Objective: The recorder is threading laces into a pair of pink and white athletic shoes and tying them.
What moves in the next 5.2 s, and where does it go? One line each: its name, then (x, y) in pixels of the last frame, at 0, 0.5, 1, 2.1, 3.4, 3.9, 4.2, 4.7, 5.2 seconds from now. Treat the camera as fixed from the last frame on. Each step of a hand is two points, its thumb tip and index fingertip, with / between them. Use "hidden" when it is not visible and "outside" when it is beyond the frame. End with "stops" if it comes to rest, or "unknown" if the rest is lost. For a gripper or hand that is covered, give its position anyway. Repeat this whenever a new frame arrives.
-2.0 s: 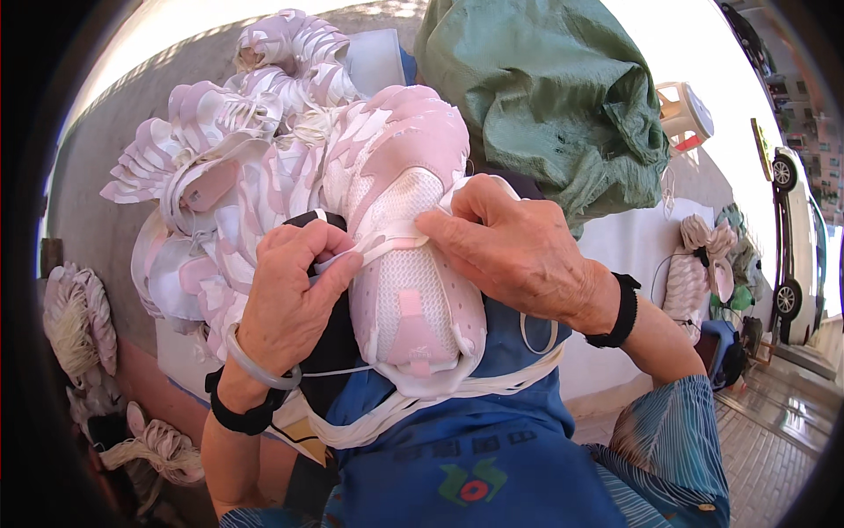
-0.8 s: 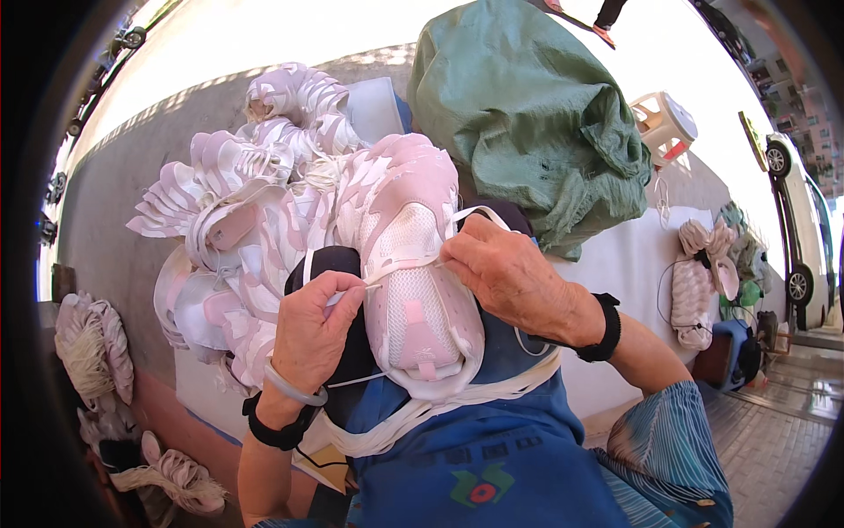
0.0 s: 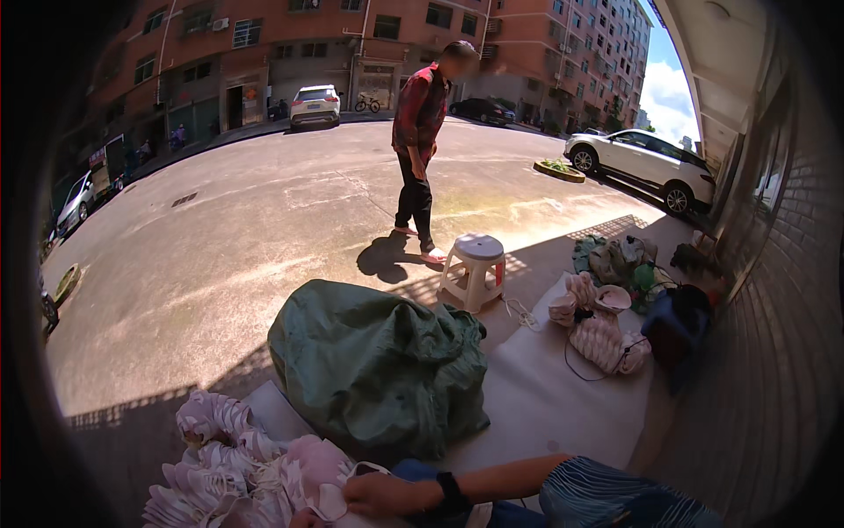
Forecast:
pink and white shoe upper: (336, 499) (345, 517) (354, 518) (355, 509) (331, 490) (340, 490) (328, 494) (326, 485) (322, 484)
white flat shoelace: (332, 512) (335, 518) (346, 513) (346, 503) (369, 498) (371, 488) (364, 492) stops
left hand: (319, 522)/(321, 524) (319, 522)/(318, 523) (324, 520)/(323, 520) (331, 511)/(327, 510) (357, 521)/(332, 501) outside/(324, 513) outside/(317, 514) outside/(318, 518) outside/(319, 522)
right hand: (353, 508)/(356, 504) outside/(360, 506) (388, 519)/(375, 504) (375, 496)/(358, 493) (331, 523)/(310, 504) outside stops

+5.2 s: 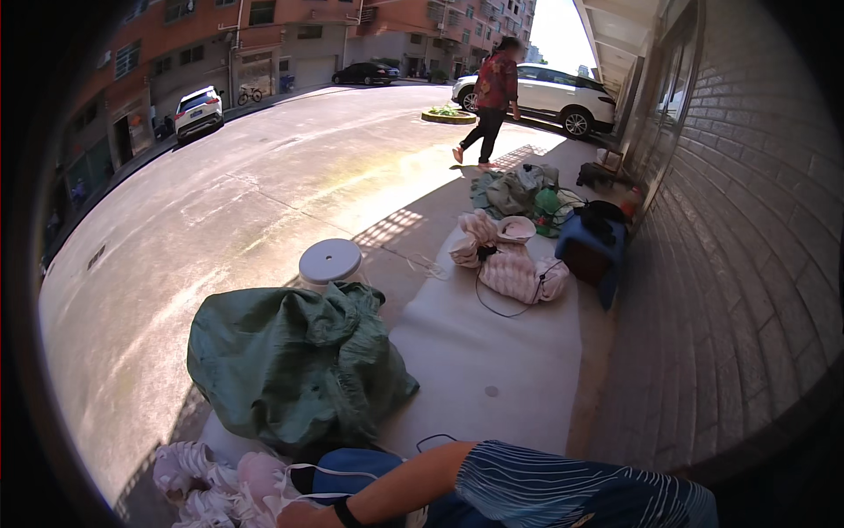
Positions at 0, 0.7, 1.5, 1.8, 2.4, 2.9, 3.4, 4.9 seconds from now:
pink and white shoe upper: (270, 498) (274, 497) (273, 495) (270, 491) (301, 502) outside (293, 523) (301, 517)
white flat shoelace: (303, 494) (303, 497) (303, 500) (299, 474) (310, 458) (331, 513) outside (329, 526)
left hand: outside outside outside outside outside (314, 504)/(347, 495) outside (286, 527)/outside
right hand: outside outside outside outside (290, 525)/(311, 527) (601, 286)/(614, 302) (353, 477)/(382, 496) outside

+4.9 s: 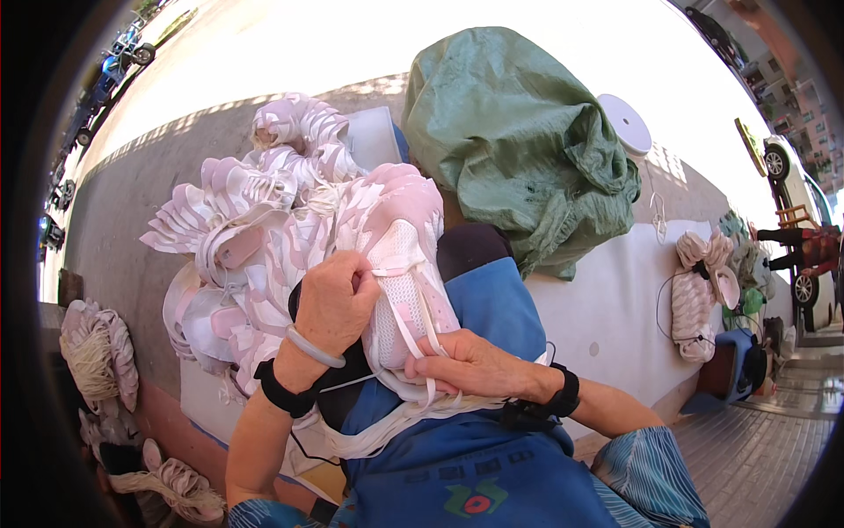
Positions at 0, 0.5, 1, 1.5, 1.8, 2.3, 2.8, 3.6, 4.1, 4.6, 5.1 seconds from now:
pink and white shoe upper: (405, 284) (412, 277) (408, 240) (404, 230) (403, 243) (398, 255) (400, 274) (405, 285) stops
white flat shoelace: (422, 323) (422, 316) hidden hidden hidden hidden (396, 286) (427, 315) (404, 332) (410, 326) (406, 310)
left hand: (367, 274)/(363, 275) (378, 273)/(372, 277) (356, 274)/(357, 272) (358, 275)/(355, 275) (357, 269)/(352, 269) (360, 273)/(355, 272) (358, 271)/(363, 276) (370, 275)/(376, 281) (390, 328)/(401, 357) (404, 341)/(409, 344) (407, 350)/(414, 357)
right hand: (414, 364)/(413, 382) (411, 362)/(422, 382) (383, 362)/(387, 370) (386, 366)/(398, 377) (387, 364)/(399, 377) (389, 366)/(398, 381) (389, 365)/(405, 379) (457, 384)/(458, 402) (411, 430)/(418, 418) (450, 296)/(443, 292) (426, 271)/(423, 265)

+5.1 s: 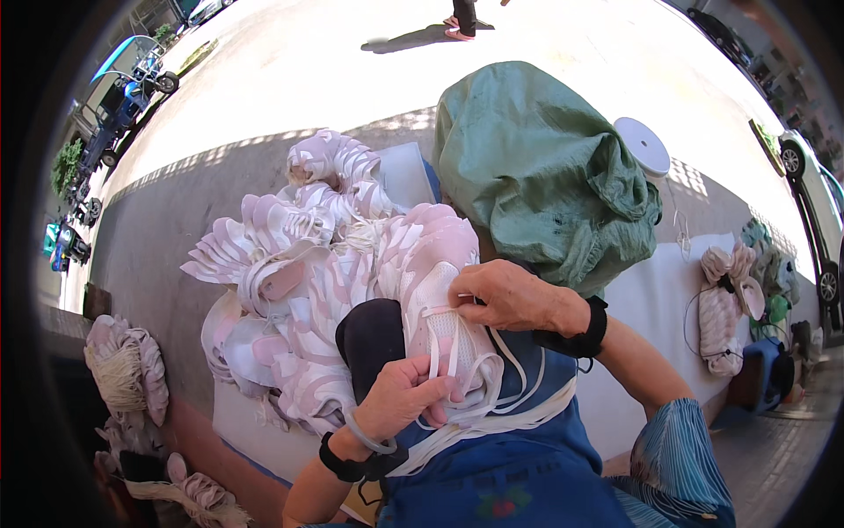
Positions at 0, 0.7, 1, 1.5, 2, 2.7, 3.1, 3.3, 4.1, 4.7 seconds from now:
pink and white shoe upper: (446, 319) (439, 328) (439, 330) (436, 331) (441, 325) (442, 329) (439, 337) (439, 333) (451, 337) (448, 343)
white flat shoelace: (448, 343) (429, 354) (430, 354) (429, 363) (403, 348) (392, 341) (393, 364) (406, 382) (397, 338) (402, 335)
left hand: (450, 379)/(455, 385) (414, 378)/(418, 391) (416, 387)/(423, 403) (417, 408)/(428, 419) (362, 384)/(389, 409) (275, 384)/(307, 400) (293, 430)/(334, 453) (315, 461)/(363, 484) (231, 352)/(249, 374) (215, 350)/(232, 376)
right hand: (466, 309)/(463, 303) (465, 326)/(467, 316) (468, 326)/(471, 318) (463, 320)/(457, 308) (476, 335)/(464, 315) (483, 334)/(480, 322) (468, 317)/(462, 308) (473, 315)/(468, 305) (507, 357)/(497, 358) (518, 364)/(507, 356)

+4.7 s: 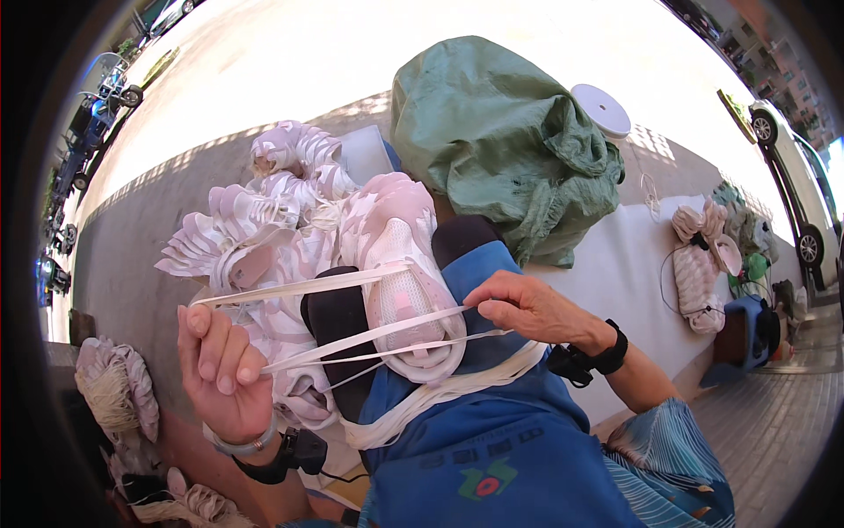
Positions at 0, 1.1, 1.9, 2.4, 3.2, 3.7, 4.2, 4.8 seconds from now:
pink and white shoe upper: (405, 284) (389, 281) (408, 265) (402, 274) (401, 272) (396, 280) (391, 271) (404, 278)
white flat shoelace: (359, 279) (422, 313) (402, 313) (398, 313) (395, 318) (385, 330) (384, 265) (392, 274)
left hand: (182, 310)/(194, 328) (491, 466)/(485, 471) (392, 328)/(418, 338) (409, 330)/(429, 333) (428, 374)/(439, 392) (360, 348)/(377, 356) (162, 397)/(164, 385) (297, 307)/(309, 297)
right hand: (484, 309)/(473, 305) (428, 339)/(422, 347) (429, 395)/(450, 395) (432, 415)/(436, 408) (412, 358)/(409, 345) (424, 356)/(424, 342) (679, 166)/(670, 172) (442, 268)/(435, 257)

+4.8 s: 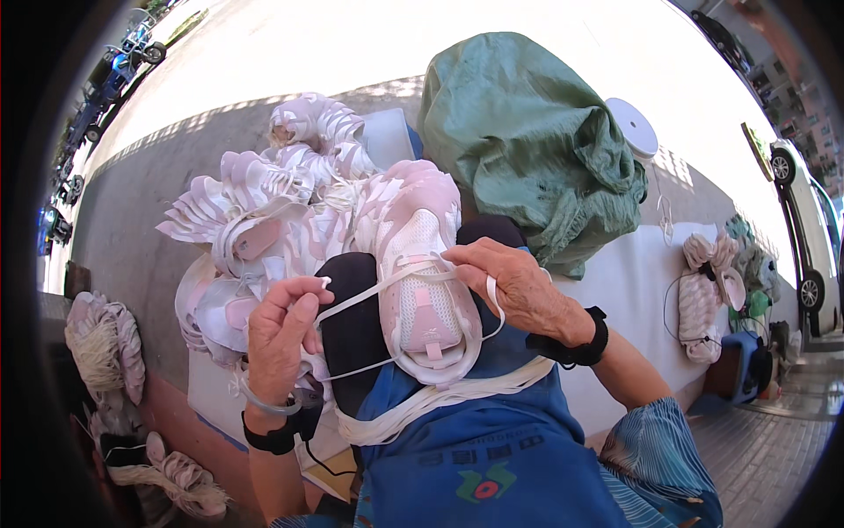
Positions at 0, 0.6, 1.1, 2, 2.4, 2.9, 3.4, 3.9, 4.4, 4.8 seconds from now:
white flat shoelace: (411, 271) (415, 266) (421, 263) (422, 265) (409, 266) (388, 252) (385, 256) (403, 270) (423, 269) (421, 269)
left hand: (304, 295)/(317, 285) (361, 281)/(357, 281) (359, 248)/(349, 253) (355, 254)/(346, 259) (353, 259)/(344, 263) (356, 246)/(348, 251) (355, 253)/(348, 257) (358, 287)/(347, 289) (347, 312)/(340, 303) (400, 407)/(386, 389)
right hand: (466, 271)/(458, 258) (479, 278)/(471, 267) (488, 278)/(476, 263) (474, 260)/(474, 265) (430, 282)/(429, 264) (414, 267)/(429, 265) (422, 270)/(427, 264) (448, 279)/(453, 271) (507, 279)/(502, 272) (482, 300)/(472, 284)

